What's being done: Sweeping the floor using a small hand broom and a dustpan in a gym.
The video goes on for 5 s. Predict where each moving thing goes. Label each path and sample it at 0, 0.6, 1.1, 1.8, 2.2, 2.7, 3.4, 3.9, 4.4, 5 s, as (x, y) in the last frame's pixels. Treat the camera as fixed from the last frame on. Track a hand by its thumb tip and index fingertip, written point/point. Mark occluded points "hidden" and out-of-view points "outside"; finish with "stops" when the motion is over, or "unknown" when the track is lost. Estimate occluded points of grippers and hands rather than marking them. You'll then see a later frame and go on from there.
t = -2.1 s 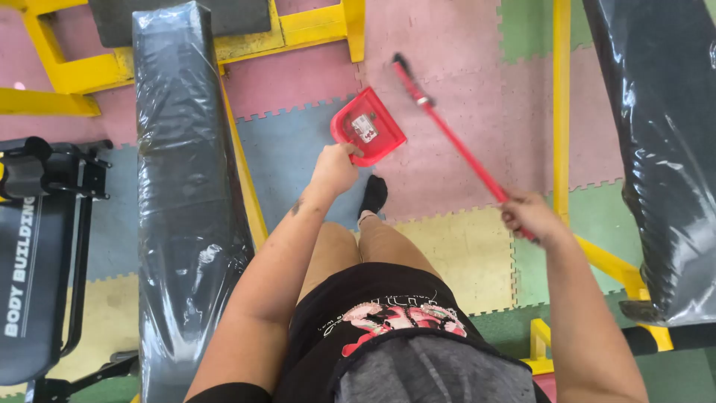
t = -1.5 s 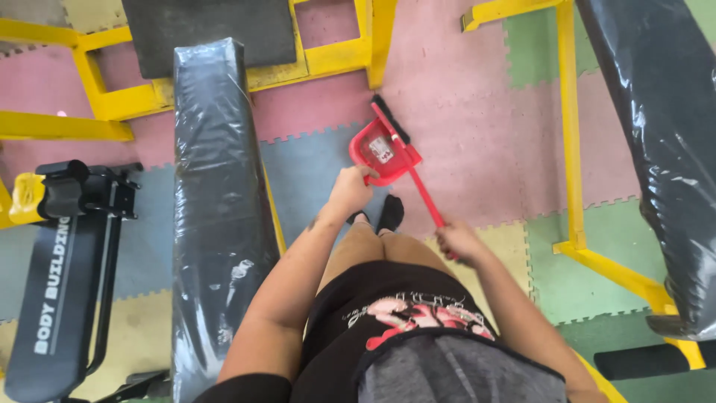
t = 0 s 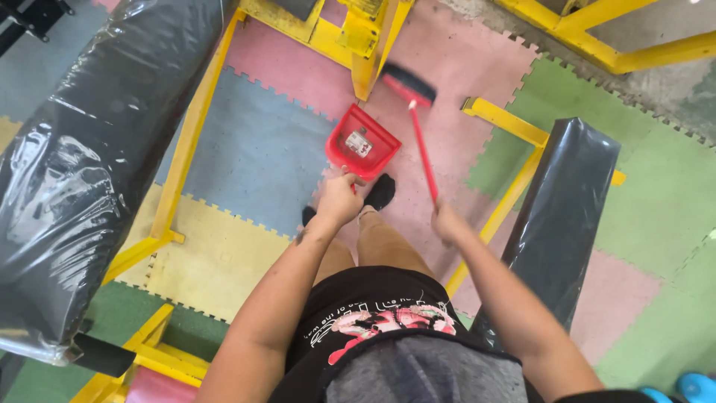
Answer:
red dustpan: (361, 144) (345, 172) (333, 199) (381, 195) (380, 200) (338, 213) (234, 245) (210, 246) (200, 254) (200, 199)
red broom with black bristles: (420, 137) (418, 171) (407, 230) (404, 216) (474, 180) (376, 223) (306, 187) (263, 214) (250, 241) (221, 104)
left hand: (354, 191)/(363, 181) (345, 205)/(351, 195) (313, 221)/(325, 211) (369, 224)/(379, 212) (360, 234)/(373, 223) (314, 259)/(321, 241) (231, 279)/(233, 263) (218, 274)/(221, 260) (216, 278)/(218, 263) (222, 248)/(219, 232)
right hand: (436, 212)/(436, 203) (429, 231)/(427, 225) (433, 307)/(435, 287) (416, 278)/(412, 272) (503, 245)/(496, 227) (439, 275)/(432, 253) (345, 231)/(344, 225) (329, 230)/(324, 215) (305, 265)/(302, 255) (286, 125)/(278, 110)

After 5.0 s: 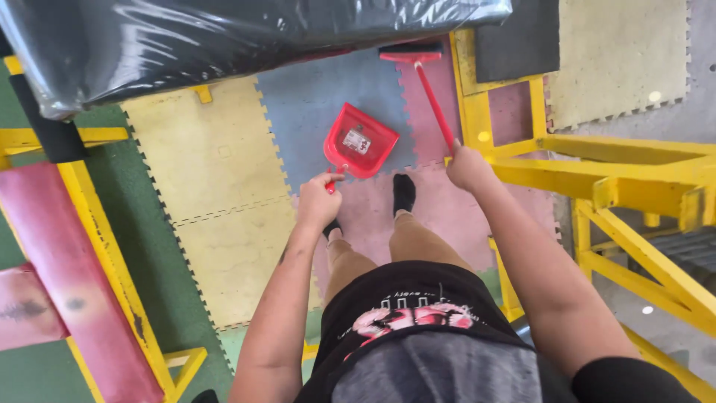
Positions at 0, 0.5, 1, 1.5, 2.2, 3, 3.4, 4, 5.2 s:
red dustpan: (359, 142) (396, 121) (403, 121) (388, 88) (373, 93) (360, 100) (342, 104) (351, 134) (310, 268)
red broom with black bristles: (430, 94) (447, 101) (465, 106) (450, 94) (424, 91) (406, 116) (393, 170) (428, 187) (424, 208)
left hand: (333, 191)/(342, 177) (386, 173)/(389, 162) (379, 163)/(386, 150) (348, 128)/(360, 118) (315, 114)/(328, 108) (323, 121)/(334, 115) (322, 126)/(331, 118) (329, 164)/(340, 153) (293, 309)/(298, 295)
right hand: (455, 159)/(455, 141) (481, 165)/(478, 150) (473, 175)/(465, 169) (422, 148)/(417, 150) (386, 155)/(396, 148) (396, 183)/(405, 168) (418, 246)/(420, 226) (472, 252)/(467, 234) (489, 251)/(476, 238)

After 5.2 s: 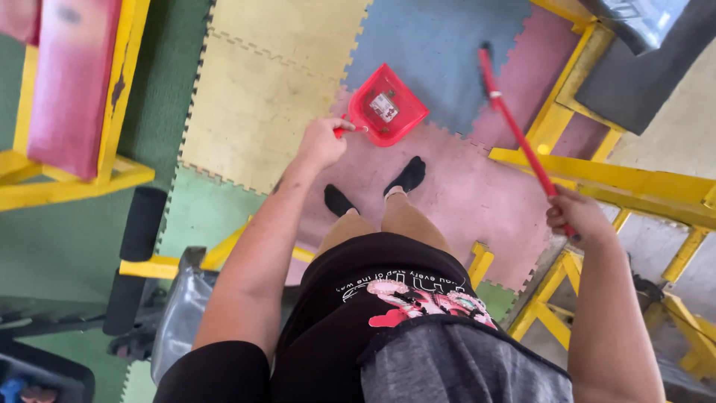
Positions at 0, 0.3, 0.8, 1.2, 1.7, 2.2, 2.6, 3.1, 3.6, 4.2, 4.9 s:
red dustpan: (385, 106) (320, 133) (293, 151) (264, 169) (274, 172) (411, 186) (517, 240) (576, 276) (591, 246) (597, 238) (591, 247)
red broom with black bristles: (516, 130) (452, 144) (368, 174) (415, 159) (321, 207) (459, 236) (572, 301) (598, 366) (569, 287) (590, 298) (599, 273)
left hand: (338, 138)/(351, 128) (307, 161)/(320, 153) (267, 175)/(276, 170) (242, 196)/(258, 185) (250, 196)/(264, 187) (352, 216)/(368, 205) (460, 237)/(473, 233) (532, 259)/(542, 259) (563, 250)/(569, 251) (575, 247)/(577, 248) (566, 242)/(568, 244)
right hand: (551, 200)/(544, 185) (456, 200)/(456, 196) (440, 236)/(429, 216) (433, 200)/(437, 198) (367, 251)/(360, 240) (483, 286)/(487, 294) (567, 357)/(568, 357) outside (516, 299)/(511, 297) (539, 316)/(538, 306) (551, 298)/(548, 289)

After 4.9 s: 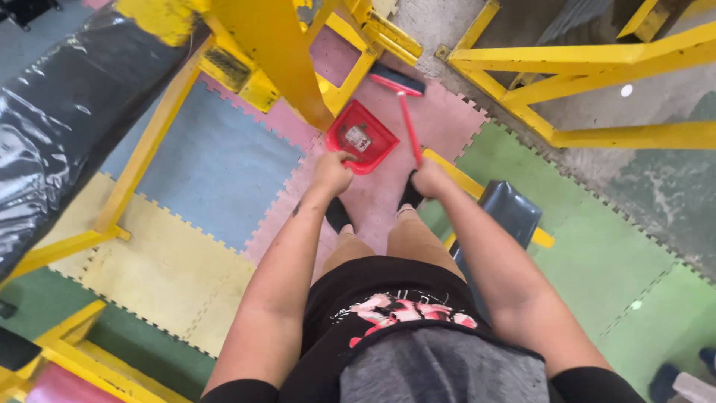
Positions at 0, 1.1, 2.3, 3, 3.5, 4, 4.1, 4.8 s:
red dustpan: (360, 138) (407, 141) (455, 21) outside outside outside outside outside
red broom with black bristles: (406, 115) (460, 157) (507, 59) (504, 13) outside outside outside outside
left hand: (345, 168)/(355, 158) (376, 183)/(388, 166) (472, 79)/(481, 62) (460, 44)/(467, 27) (469, 53)/(471, 33) (522, 32)/(520, 9) (525, 14)/outside outside
right hand: (418, 174)/(416, 168) (533, 193)/(514, 179) (546, 136)/(535, 116) (551, 78)/(534, 68) (595, 22)/(563, 23) outside outside outside

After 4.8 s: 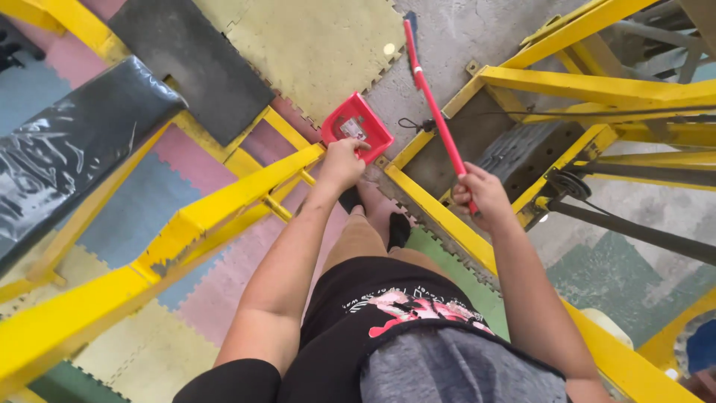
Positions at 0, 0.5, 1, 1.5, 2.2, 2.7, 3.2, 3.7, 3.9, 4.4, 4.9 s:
red dustpan: (356, 128) (363, 105) (359, 104) (346, 115) (281, 69) (279, 27) outside outside outside outside outside
red broom with black bristles: (433, 106) (420, 101) (414, 86) (377, 125) (399, 26) (350, 24) outside outside outside outside outside
left hand: (358, 159)/(368, 146) (367, 125)/(375, 117) (370, 122)/(376, 115) (338, 125)/(347, 116) (279, 81)/(286, 71) (267, 30)/(272, 22) (283, 4)/outside outside (286, 0)/outside outside outside
right hand: (462, 176)/(456, 161) (421, 167)/(419, 160) (436, 166)/(435, 149) (416, 195)/(414, 174) (411, 81)/(410, 84) (423, 57)/(411, 53) (389, 35)/(393, 36) outside outside (388, 40)/(378, 36) outside

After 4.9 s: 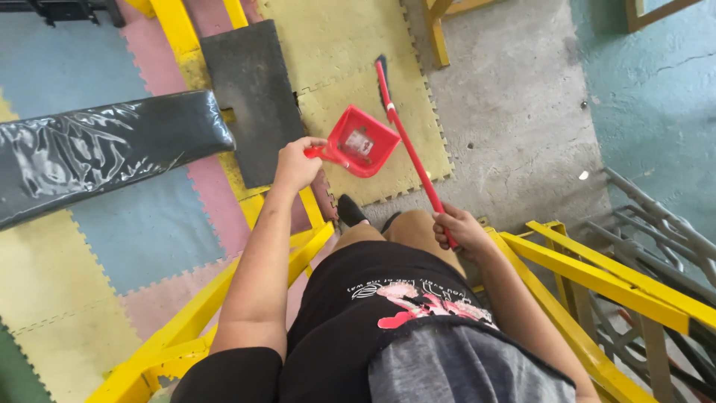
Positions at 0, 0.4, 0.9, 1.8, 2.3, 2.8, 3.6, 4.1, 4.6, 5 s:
red dustpan: (361, 142) (346, 81) (355, 21) (355, 71) (353, 157) (351, 168) (369, 161) (356, 173) (348, 179) (348, 179)
red broom with black bristles: (406, 142) (391, 59) outside (394, 30) (384, 91) (411, 96) (426, 134) (383, 75) (397, 135) (383, 128)
left hand: (314, 159)/(322, 142) (321, 124)/(323, 109) (347, 92)/(347, 78) (361, 116)/(361, 102) (367, 183)/(365, 173) (366, 184)/(363, 174) (383, 171)/(387, 160) (366, 202)/(362, 191) (359, 195)/(358, 184) (362, 195)/(357, 184)
right hand: (434, 215)/(431, 214) (429, 123)/(420, 121) outside (489, 15)/(471, 22) (435, 127)/(434, 124) (495, 88)/(478, 88) (500, 109)/(494, 111) (425, 107)/(427, 109) (478, 106)/(457, 105) (438, 145)/(433, 144)

